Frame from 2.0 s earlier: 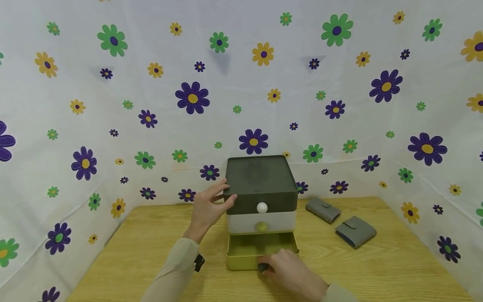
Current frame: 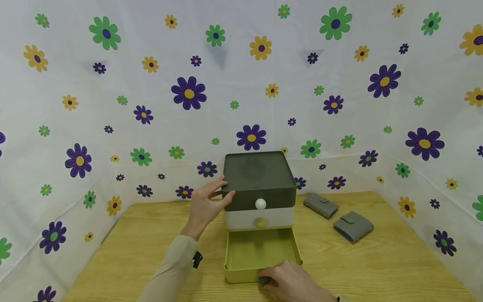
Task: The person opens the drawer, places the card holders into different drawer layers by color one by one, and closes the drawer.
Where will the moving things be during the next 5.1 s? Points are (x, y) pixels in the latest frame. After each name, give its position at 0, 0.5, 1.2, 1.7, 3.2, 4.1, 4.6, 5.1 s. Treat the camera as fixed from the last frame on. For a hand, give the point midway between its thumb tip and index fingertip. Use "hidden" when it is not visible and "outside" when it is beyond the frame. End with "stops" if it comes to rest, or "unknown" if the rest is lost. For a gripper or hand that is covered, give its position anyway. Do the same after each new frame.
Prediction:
gray snap card holder: (353, 226) (353, 226) (353, 226) (353, 226) (355, 223) (353, 223) (334, 216) (317, 221)
right hand: (253, 277) (258, 263) (303, 219) (323, 217) (335, 223) (340, 223) (323, 217) (308, 221)

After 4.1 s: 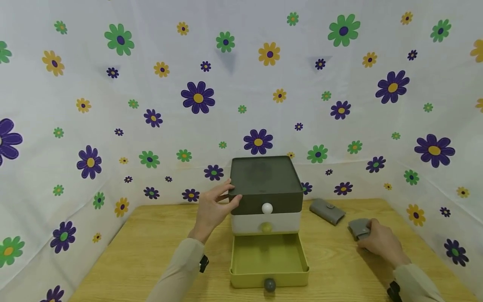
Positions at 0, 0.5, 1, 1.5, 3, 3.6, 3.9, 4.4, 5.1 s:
gray snap card holder: (361, 229) (342, 221) (325, 226) (316, 238) (260, 260) (257, 261) (251, 257) stops
right hand: (347, 229) (330, 222) (315, 226) (306, 235) (252, 256) (246, 260) (241, 256) (240, 249) (258, 233)

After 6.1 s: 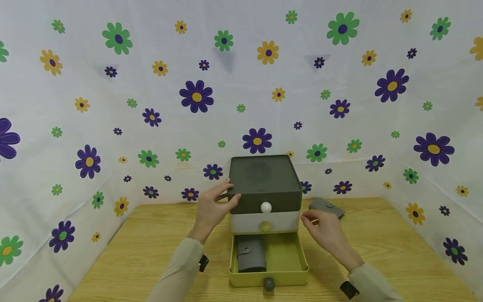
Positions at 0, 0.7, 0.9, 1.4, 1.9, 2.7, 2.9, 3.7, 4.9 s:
gray snap card holder: (327, 208) (327, 208) (327, 208) (324, 210) (324, 210) (321, 218) (320, 220) (323, 219) (320, 239)
right hand: (291, 214) (304, 211) (308, 211) (317, 209) (317, 212) (314, 221) (315, 220) (317, 218) (317, 235)

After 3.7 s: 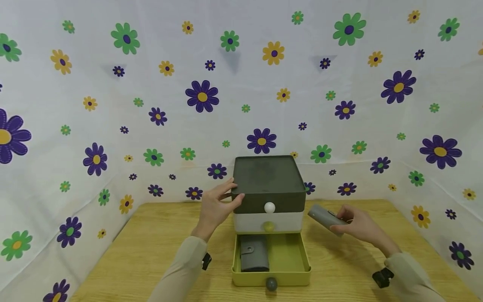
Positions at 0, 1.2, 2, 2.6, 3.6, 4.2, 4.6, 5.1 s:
gray snap card holder: (327, 220) (324, 239) (302, 245) (287, 249) (277, 254) (280, 256) (280, 255) (282, 250)
right hand: (320, 219) (321, 236) (300, 240) (284, 245) (273, 250) (274, 245) (270, 251) (266, 264)

